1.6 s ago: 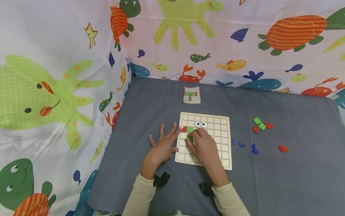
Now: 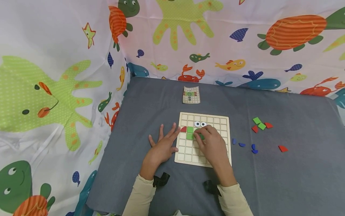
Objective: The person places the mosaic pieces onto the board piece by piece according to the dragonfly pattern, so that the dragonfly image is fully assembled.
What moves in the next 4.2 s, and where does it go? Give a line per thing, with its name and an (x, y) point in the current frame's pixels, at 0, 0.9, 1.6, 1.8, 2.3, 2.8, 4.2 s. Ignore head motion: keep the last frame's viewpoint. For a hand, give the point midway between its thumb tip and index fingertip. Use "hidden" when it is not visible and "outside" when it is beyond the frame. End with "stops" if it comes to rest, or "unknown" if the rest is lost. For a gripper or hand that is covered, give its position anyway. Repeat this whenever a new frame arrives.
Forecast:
red quarter-circle tile: (255, 129) hidden hidden (256, 128) (252, 126) (246, 125) (184, 135)
right hand: (196, 133) (251, 123) (256, 127) (254, 128) (251, 126) (247, 125) (184, 135)

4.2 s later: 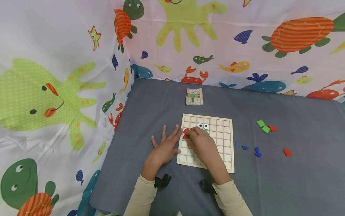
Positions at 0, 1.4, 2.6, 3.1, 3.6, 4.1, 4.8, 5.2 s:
light green square tile: (266, 129) (266, 129) (266, 129) (266, 129) (266, 129) (267, 128) (265, 129) (251, 129)
right hand: (186, 137) (189, 136) (231, 128) (250, 128) (263, 129) (268, 128) (266, 129) (252, 129)

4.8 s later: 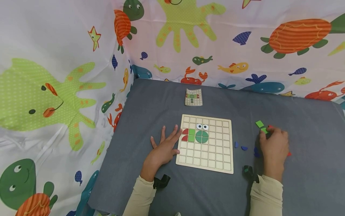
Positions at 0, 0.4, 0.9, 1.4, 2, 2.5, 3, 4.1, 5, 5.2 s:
light green square tile: (264, 130) (250, 130) (222, 132) (213, 134) stops
right hand: (265, 130) (251, 129) (223, 132) (214, 135) (213, 135) (212, 135) (212, 135) (236, 128) (275, 129) (276, 129)

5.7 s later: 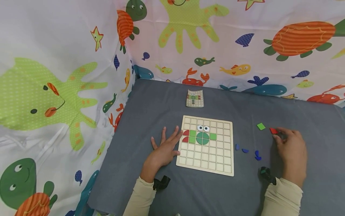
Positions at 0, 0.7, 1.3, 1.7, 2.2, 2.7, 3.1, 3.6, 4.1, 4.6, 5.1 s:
red quarter-circle tile: (273, 131) (269, 130) (253, 131) (233, 133) (224, 137) (221, 137) stops
right hand: (276, 132) (268, 132) (251, 132) (233, 134) (223, 137) (220, 138) (220, 138) (219, 138) (219, 138) (219, 138) (232, 135)

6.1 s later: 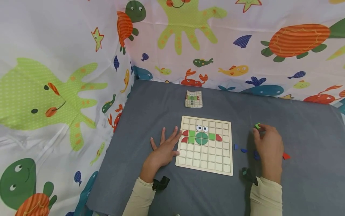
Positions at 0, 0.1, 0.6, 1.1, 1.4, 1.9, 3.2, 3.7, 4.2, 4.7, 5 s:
light green square tile: (258, 126) (258, 126) (258, 126) (257, 126) (255, 125) (251, 128) (220, 139) (213, 143) stops
right hand: (257, 127) (258, 127) (260, 127) (258, 126) (256, 126) (252, 129) (221, 139) (214, 143) (213, 144) stops

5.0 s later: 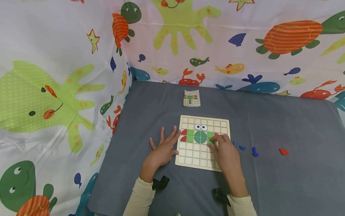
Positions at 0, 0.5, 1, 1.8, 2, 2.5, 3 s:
right hand: (210, 143) (210, 142) (211, 142) (211, 142) (211, 142) (211, 143) (220, 141)

